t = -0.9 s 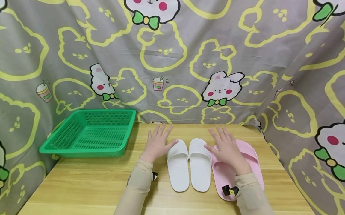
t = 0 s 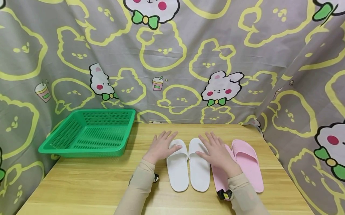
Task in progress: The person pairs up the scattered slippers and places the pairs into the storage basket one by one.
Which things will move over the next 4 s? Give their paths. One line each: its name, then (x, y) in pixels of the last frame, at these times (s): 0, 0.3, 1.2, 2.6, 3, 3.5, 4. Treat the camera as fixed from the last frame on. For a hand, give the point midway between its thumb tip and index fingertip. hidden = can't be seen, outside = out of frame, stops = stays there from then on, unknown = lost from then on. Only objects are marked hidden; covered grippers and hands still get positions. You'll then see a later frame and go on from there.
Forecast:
white slipper: (178, 165) (178, 165) (178, 165) (177, 166) (175, 164) (173, 161) (171, 158)
left hand: (179, 140) (181, 143) (184, 150) (181, 150) (179, 148) (175, 146) (172, 143)
right hand: (198, 145) (197, 147) (195, 151) (197, 149) (198, 147) (198, 146) (201, 144)

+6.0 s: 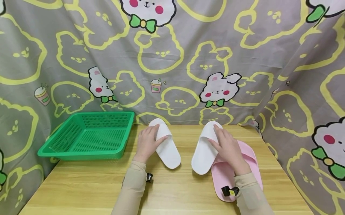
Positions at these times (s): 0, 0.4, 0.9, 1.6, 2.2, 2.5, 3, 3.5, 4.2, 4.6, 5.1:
white slipper: (165, 144) (164, 141) (165, 139) (162, 136) (162, 133) (162, 132) (163, 132) (163, 130) (165, 129) stops
white slipper: (206, 148) (209, 144) (210, 140) (210, 133) (209, 131) (208, 131) (205, 130) (205, 128) (204, 127) stops
left hand: (163, 131) (161, 129) (160, 127) (155, 125) (156, 126) (155, 127) (157, 129) (157, 129) (159, 129) stops
right hand: (213, 133) (217, 130) (220, 127) (224, 122) (222, 123) (221, 123) (218, 124) (217, 125) (217, 125) (216, 126) (214, 127)

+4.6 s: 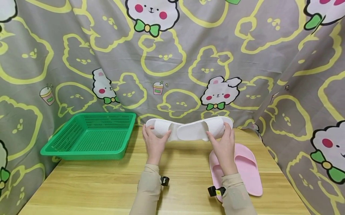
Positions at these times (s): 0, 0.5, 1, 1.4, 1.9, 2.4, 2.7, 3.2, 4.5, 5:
white slipper: (204, 129) (203, 129) (201, 129) (201, 129) (198, 130) (196, 130) (196, 130) (194, 133) stops
left hand: (162, 130) (163, 130) (166, 130) (168, 131) (169, 131) (170, 131) (170, 131) (167, 132) stops
right hand: (216, 128) (215, 129) (213, 130) (213, 131) (209, 131) (206, 131) (206, 131) (201, 134) (201, 137) (202, 137)

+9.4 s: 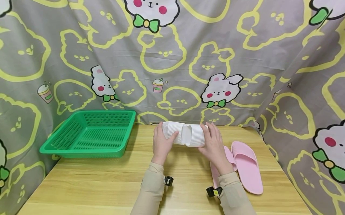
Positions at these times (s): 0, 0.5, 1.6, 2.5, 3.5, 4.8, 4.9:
white slipper: (176, 131) (177, 131) (178, 131) (178, 132) (180, 132) (183, 131) (183, 130)

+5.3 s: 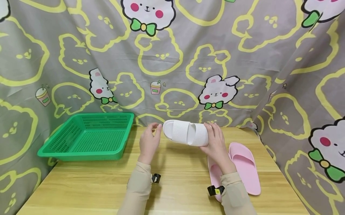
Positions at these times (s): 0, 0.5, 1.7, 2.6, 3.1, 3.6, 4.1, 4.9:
white slipper: (180, 131) (179, 132) (178, 132) (177, 133) (176, 134) (173, 133) (166, 134) (158, 131)
white slipper: (197, 135) (196, 135) (196, 136) (195, 136) (194, 136) (191, 136) (184, 137) (176, 134)
left hand: (159, 125) (150, 128) (120, 140) (94, 146) (89, 149) stops
right hand: (203, 136) (202, 137) (201, 137) (200, 138) (199, 138) (196, 138) (189, 139) (180, 135)

